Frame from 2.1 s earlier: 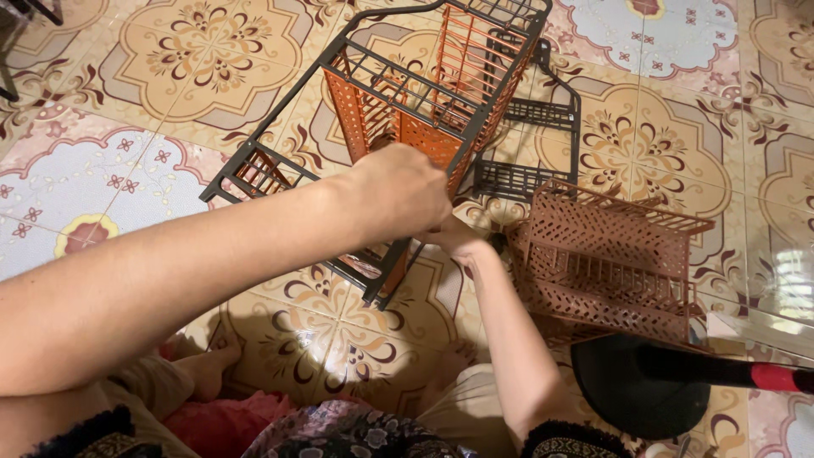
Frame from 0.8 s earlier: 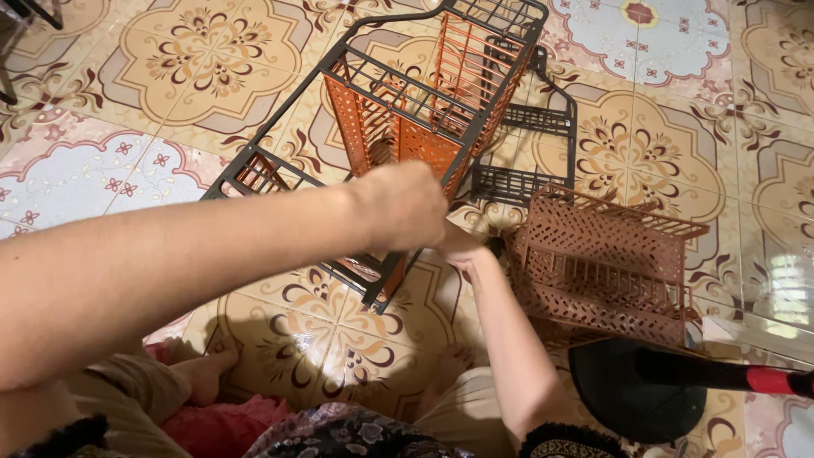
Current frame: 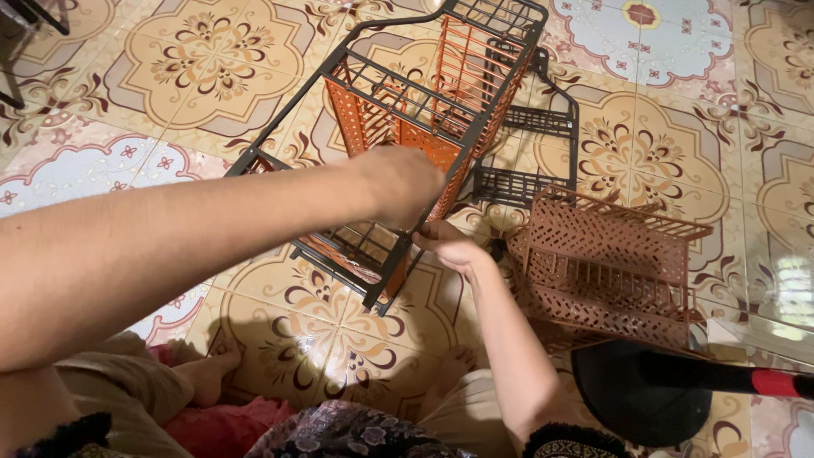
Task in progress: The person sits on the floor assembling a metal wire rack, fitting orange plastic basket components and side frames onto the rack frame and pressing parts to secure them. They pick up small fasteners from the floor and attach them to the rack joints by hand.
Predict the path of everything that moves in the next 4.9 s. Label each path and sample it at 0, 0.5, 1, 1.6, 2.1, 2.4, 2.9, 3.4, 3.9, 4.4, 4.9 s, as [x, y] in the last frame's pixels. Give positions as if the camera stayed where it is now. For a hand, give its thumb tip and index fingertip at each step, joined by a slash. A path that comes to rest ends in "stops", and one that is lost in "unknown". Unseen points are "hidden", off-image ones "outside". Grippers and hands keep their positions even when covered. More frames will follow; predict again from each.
left hand: [408, 216]/[409, 207] [405, 216]/[401, 200] [414, 230]/[409, 225] [397, 231]/[407, 226] [424, 224]/[419, 225] [409, 215]/[405, 211] [416, 227]/[401, 214] [390, 221]/[417, 212] [408, 205]/[411, 172] [409, 186]/[424, 170] [418, 191]/[418, 174]
right hand: [409, 238]/[403, 233] [410, 237]/[403, 232] [407, 237]/[401, 219] [410, 236]/[408, 214] [412, 236]/[406, 225] stops

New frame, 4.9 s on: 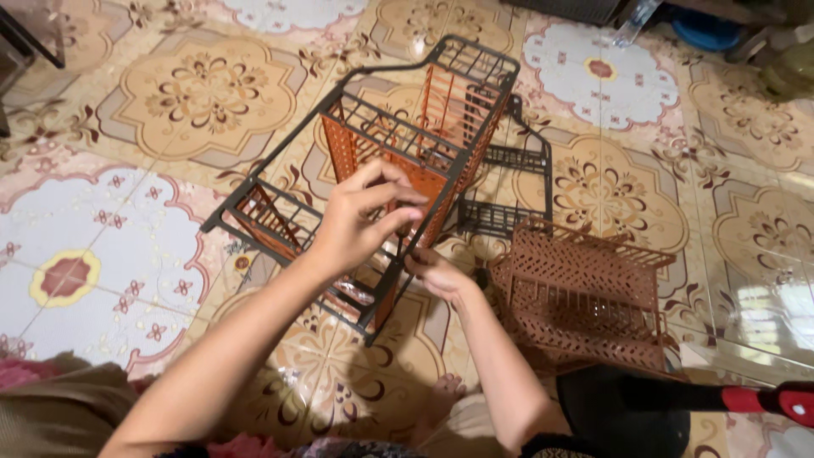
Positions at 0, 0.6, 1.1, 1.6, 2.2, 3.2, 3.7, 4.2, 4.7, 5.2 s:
screwdriver: [402, 230] [408, 226] [400, 228] [391, 229] [389, 208] [395, 211] [414, 232] [416, 232] [418, 232] [409, 222]
left hand: [418, 217]/[418, 201] [428, 211]/[436, 199] [412, 178]/[404, 197] [387, 151]/[400, 187] [414, 184]/[408, 207] [423, 193]/[425, 198] [436, 205]/[421, 229] [423, 175]/[433, 190] [440, 198]/[430, 228] [435, 191]/[429, 210]

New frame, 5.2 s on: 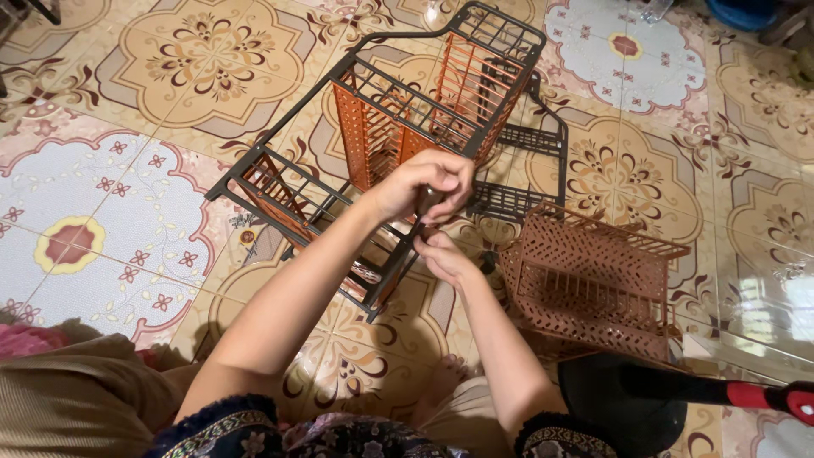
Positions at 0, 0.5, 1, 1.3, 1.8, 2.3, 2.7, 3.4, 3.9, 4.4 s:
black wire rack with orange baskets: [394, 145] [396, 145] [396, 143] [396, 144] [396, 145] [405, 128] [419, 115] [412, 102] [396, 83] [400, 106]
screwdriver: [426, 206] [431, 212] [435, 218] [332, 162] [303, 321] [317, 274] [339, 245] [296, 184] [224, 108] [169, 119]
left hand: [455, 175]/[447, 195] [429, 150]/[425, 190] [466, 200]/[439, 218] [362, 150]/[356, 168] [320, 230]/[298, 223] [329, 191]/[307, 185] [351, 174]/[339, 171] [307, 107]/[301, 105] [253, 43]/[249, 59] [237, 76]/[231, 76]
right hand: [409, 239]/[406, 227] [411, 241]/[407, 226] [416, 246]/[411, 228] [412, 238]/[409, 236] [423, 224]/[417, 218] [432, 204]/[425, 184] [468, 183]/[456, 172] [457, 98]/[451, 99] [397, 80]/[396, 76] [366, 106]/[371, 104]

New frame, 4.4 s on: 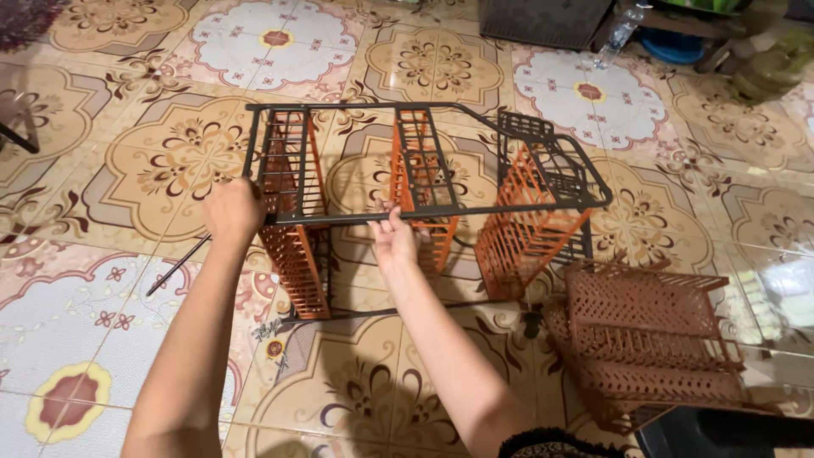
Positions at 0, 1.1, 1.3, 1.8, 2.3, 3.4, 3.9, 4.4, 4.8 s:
black wire rack with orange baskets: [417, 191] [434, 246] [431, 255] [429, 255] [441, 262] stops
screwdriver: [191, 254] [318, 235] [343, 287] [365, 361] [355, 381] hidden hidden hidden hidden
small metal screw: hidden hidden hidden hidden hidden hidden [290, 363] [291, 348] [359, 312]
left hand: [258, 196]/[251, 196] [322, 239]/[323, 231] [368, 274]/[365, 274] [363, 332]/[364, 321] [345, 349]/[333, 358] [320, 355]/[297, 365] [329, 360]/[323, 368] [293, 355]/[292, 364] [353, 290]/[362, 283]
right hand: [394, 202]/[397, 199] [392, 318]/[385, 313] [429, 308]/[437, 291] [407, 316]/[409, 295] [369, 349]/[376, 327] [281, 360]/[283, 356] [279, 364]/[286, 360] [284, 349]/[290, 341] [360, 319]/[373, 300]

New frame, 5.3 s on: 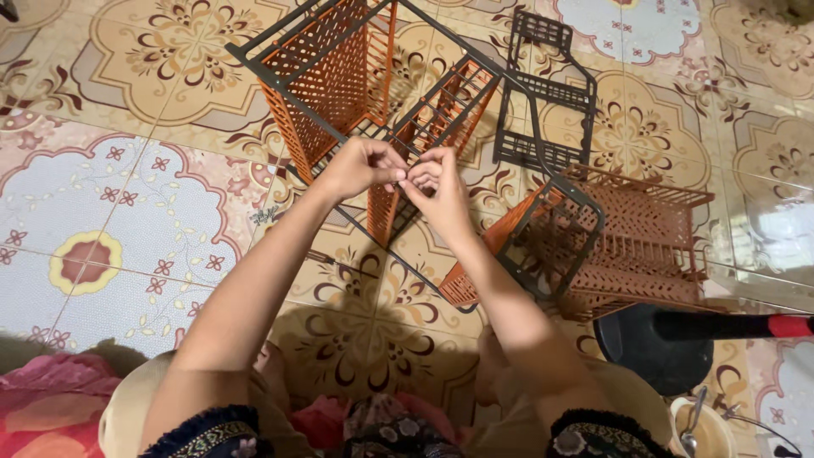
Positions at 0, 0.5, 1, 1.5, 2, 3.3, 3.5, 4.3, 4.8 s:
black wire rack with orange baskets: [426, 146] [428, 145] [440, 134] [451, 123] stops
small metal screw: [403, 178] [422, 169] hidden hidden hidden hidden hidden hidden [419, 171]
left hand: [402, 174]/[402, 172] [412, 166]/[408, 160] [423, 149]/[421, 140] [456, 119]/[458, 108] [469, 120]/[470, 112] [460, 131]/[472, 114] [465, 123]/[469, 115] [454, 134]/[470, 117] [449, 140]/[460, 124]
right hand: [404, 181]/[425, 159] [414, 198]/[411, 162] [443, 174]/[439, 152] [462, 154]/[470, 129] [475, 144]/[485, 112] [472, 145]/[494, 101] [470, 147]/[492, 100] [474, 148]/[495, 101] [468, 154]/[492, 114]

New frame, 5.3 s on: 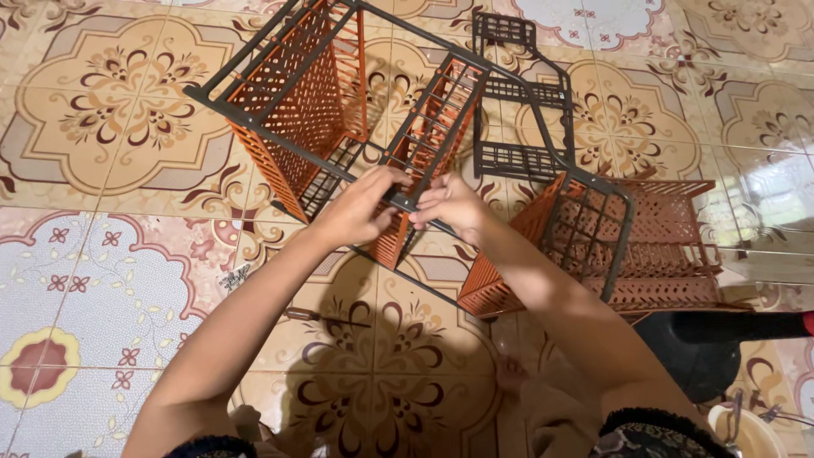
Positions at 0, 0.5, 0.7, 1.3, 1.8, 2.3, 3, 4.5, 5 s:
black wire rack with orange baskets: [422, 155] [412, 165] [401, 172] [409, 193] [410, 207] stops
screwdriver: [320, 317] [320, 317] [320, 317] [320, 317] [320, 317] [320, 317] [320, 317] [307, 332] [278, 261]
small metal fastener: hidden hidden hidden hidden hidden hidden [267, 317] [305, 327] [257, 270]
left hand: [388, 212]/[404, 182] [335, 182]/[337, 144] [321, 190]/[323, 155] [254, 227]/[257, 219] [243, 318]/[243, 313] [261, 307]/[258, 300] [258, 315]/[254, 316] [309, 342]/[309, 328] [295, 273]/[290, 260]
right hand: [419, 214]/[432, 187] [394, 210]/[406, 203] [375, 219]/[388, 216] [378, 198]/[417, 184] [263, 301]/[260, 293] [272, 319]/[276, 312] [261, 314]/[265, 306] [295, 309]/[299, 305] [255, 270]/[256, 267]

